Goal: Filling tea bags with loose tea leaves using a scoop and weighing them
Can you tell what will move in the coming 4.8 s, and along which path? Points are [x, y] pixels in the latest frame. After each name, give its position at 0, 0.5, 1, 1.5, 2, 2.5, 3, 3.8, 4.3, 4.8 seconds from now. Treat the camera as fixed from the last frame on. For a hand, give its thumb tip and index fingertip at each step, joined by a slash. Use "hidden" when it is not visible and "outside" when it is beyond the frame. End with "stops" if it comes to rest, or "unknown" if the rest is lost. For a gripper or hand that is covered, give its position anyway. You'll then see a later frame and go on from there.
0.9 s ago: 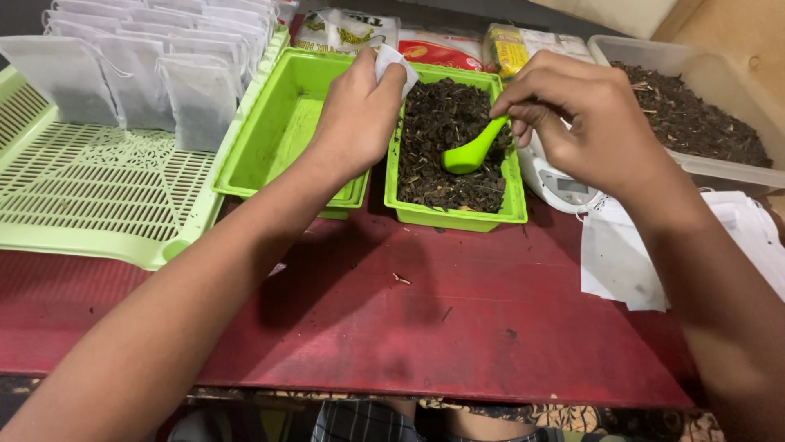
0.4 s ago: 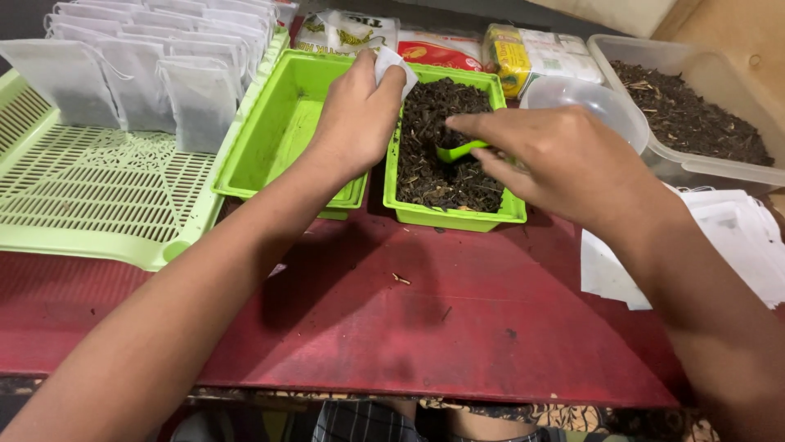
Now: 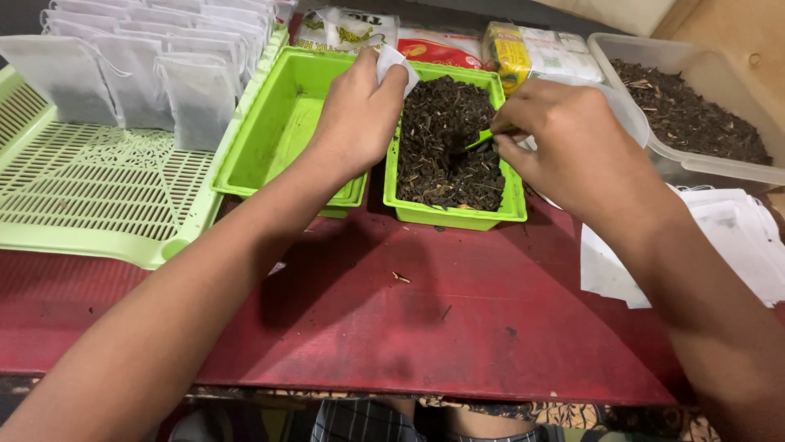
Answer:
green plastic scoop: [473, 142] [474, 142] [485, 120] [505, 101] [512, 95] [502, 105] [498, 102] [490, 90] [484, 92] [491, 82]
white drawstring tea bag: [395, 68] [397, 68] [404, 71] [427, 105] [425, 108] [429, 114] [434, 116] [435, 117] [435, 114] [440, 103]
left hand: [394, 72]/[391, 87] [395, 72]/[392, 88] [412, 80]/[400, 82] [437, 131]/[431, 94] [434, 133]/[426, 93] [440, 138]/[443, 90] [445, 144]/[449, 82] [455, 151]/[431, 80] [456, 144]/[444, 94] [453, 132]/[437, 86]
right hand: [507, 142]/[504, 129] [509, 139]/[502, 122] [532, 112]/[530, 98] [546, 98]/[547, 85] [557, 89]/[563, 76] [542, 97]/[548, 83] [534, 94]/[538, 79] [516, 96]/[511, 65] [497, 103]/[490, 76] [511, 84]/[506, 55]

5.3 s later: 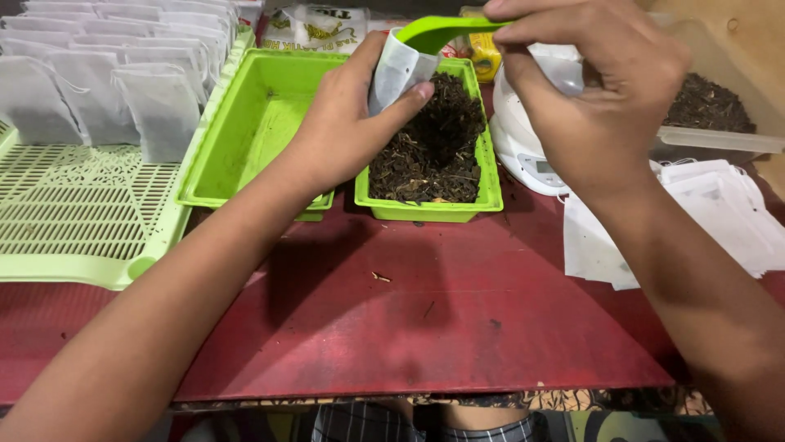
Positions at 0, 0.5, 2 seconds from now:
green plastic scoop: [442, 29] [453, 6] [441, 60]
white drawstring tea bag: [400, 74] [395, 61] [348, 52]
left hand: [422, 94]/[412, 47] [411, 76]/[409, 54] [331, 39]/[334, 28]
right hand: [501, 46]/[504, 39] [551, 0]/outside [481, 75]/[480, 77]

